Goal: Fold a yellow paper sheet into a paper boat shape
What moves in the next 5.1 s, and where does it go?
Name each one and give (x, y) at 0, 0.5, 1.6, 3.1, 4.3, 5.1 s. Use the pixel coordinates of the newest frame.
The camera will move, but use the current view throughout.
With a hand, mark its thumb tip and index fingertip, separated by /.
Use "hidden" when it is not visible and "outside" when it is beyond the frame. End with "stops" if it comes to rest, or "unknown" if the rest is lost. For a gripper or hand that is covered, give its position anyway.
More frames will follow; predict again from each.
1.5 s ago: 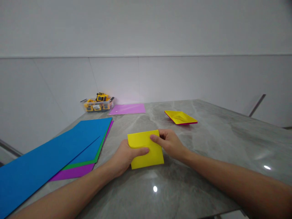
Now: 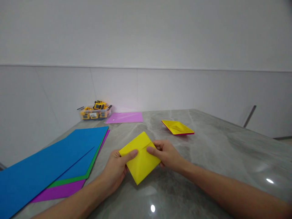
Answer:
folded yellow paper square: (141, 158) (142, 172) (138, 156) (141, 146) (141, 187) (141, 162)
left hand: (140, 152)/(142, 149) (143, 159)/(146, 158) (136, 147)/(140, 146) (135, 144)/(138, 146) (139, 153)/(135, 169) (128, 140)/(130, 155)
right hand: (146, 150)/(147, 156) (146, 163)/(149, 167) (144, 162)/(147, 171) (148, 156)/(145, 158) (146, 179)/(143, 188) (137, 175)/(134, 181)

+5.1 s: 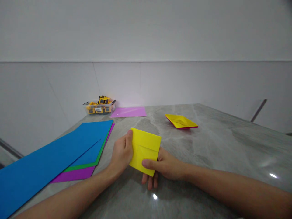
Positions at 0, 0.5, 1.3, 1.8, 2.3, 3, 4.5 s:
folded yellow paper square: (145, 151) (144, 149) (140, 159) (134, 154) (148, 154) (144, 141) (148, 141)
left hand: (133, 131)/(135, 145) (134, 131)/(135, 144) (130, 130)/(131, 144) (124, 129)/(126, 140) (147, 141)/(148, 140) (142, 139)/(143, 139) (146, 143)/(147, 140)
right hand: (143, 162)/(139, 167) (141, 163)/(143, 172) (135, 189)/(137, 186) (139, 180)/(153, 185) (143, 185)/(155, 190) (152, 137)/(165, 143) (153, 136)/(150, 140)

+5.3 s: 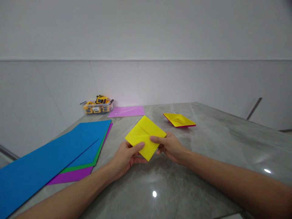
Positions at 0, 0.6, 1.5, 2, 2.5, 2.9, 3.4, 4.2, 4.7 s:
folded yellow paper square: (146, 137) (144, 137) (143, 138) (145, 154) (146, 151) (144, 146) (144, 154) (146, 149) (146, 148)
left hand: (146, 145)/(147, 141) (149, 150)/(146, 150) (139, 138)/(138, 136) (138, 136)/(140, 139) (139, 138)/(140, 139) (131, 138)/(133, 136) (129, 136)/(127, 145) (144, 145)/(143, 140) (144, 143)/(144, 140)
right hand: (151, 139)/(147, 139) (149, 140)/(146, 141) (147, 141)/(147, 143) (148, 146)/(150, 143) (150, 144)/(152, 142) (152, 142)/(156, 144) (150, 144)/(150, 141) (150, 141)/(150, 132) (150, 141)/(151, 134)

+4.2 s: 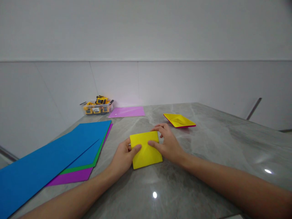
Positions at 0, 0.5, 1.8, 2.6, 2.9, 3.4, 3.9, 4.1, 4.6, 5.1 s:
folded yellow paper square: (146, 150) (146, 149) (149, 150) (153, 149) (149, 142) (148, 146) stops
left hand: (145, 145)/(143, 140) (144, 143)/(144, 140) (149, 158)/(152, 146) (150, 153)/(149, 136) (144, 145)/(143, 138) (143, 148)/(147, 141) (140, 146)/(144, 139) (141, 149)/(145, 143) (140, 142)/(142, 136) (139, 143)/(141, 137)
right hand: (150, 142)/(150, 132) (150, 141)/(151, 134) (151, 144)/(151, 137) (156, 142)/(153, 129) (156, 138)/(154, 128) (154, 144)/(149, 137) (152, 150)/(144, 142) (152, 149)/(146, 145) (152, 146)/(147, 143) (154, 145)/(149, 145)

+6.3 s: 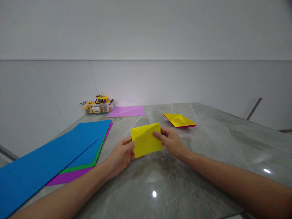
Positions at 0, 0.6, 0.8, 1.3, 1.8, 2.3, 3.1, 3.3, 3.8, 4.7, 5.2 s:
folded yellow paper square: (146, 140) (144, 144) (150, 156) (142, 142) (146, 144) (147, 146) (149, 144) (150, 145) (151, 145) stops
left hand: (139, 141)/(143, 138) (141, 147)/(134, 125) (144, 154)/(146, 142) (138, 146)/(140, 138) (142, 148)/(140, 141) (143, 147)/(143, 142) (142, 148)/(133, 149) (141, 149)/(133, 155) (141, 149)/(131, 156) (140, 148)/(131, 155) (141, 149)/(134, 153)
right hand: (153, 133)/(151, 135) (150, 136)/(148, 133) (151, 144)/(147, 140) (149, 156)/(142, 140) (151, 145)/(146, 141) (149, 147)/(144, 142) (151, 146)/(145, 142) (152, 147)/(146, 144) (154, 146)/(147, 143) (154, 144)/(147, 143) (153, 146)/(149, 147)

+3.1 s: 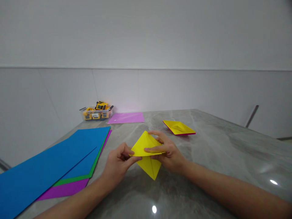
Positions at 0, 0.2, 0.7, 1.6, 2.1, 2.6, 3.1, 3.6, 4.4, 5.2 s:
folded yellow paper square: (148, 153) (150, 154) (150, 155) (150, 155) (150, 157) (150, 157) (150, 155) (147, 162) (149, 176) (142, 168)
left hand: (141, 157)/(132, 159) (140, 159)/(132, 165) (140, 159)/(130, 166) (139, 158)/(130, 165) (141, 159)/(133, 163) (139, 155)/(128, 162) (133, 151)/(130, 155) (145, 162)/(146, 155) (151, 171)/(150, 157) (140, 155)/(138, 166)
right hand: (150, 156)/(145, 152) (152, 157)/(145, 154) (153, 156)/(146, 153) (154, 154)/(147, 153) (153, 156)/(148, 157) (152, 155)/(148, 156) (153, 154)/(151, 156) (149, 158)/(149, 162) (143, 171)/(150, 175) (147, 158)/(150, 160)

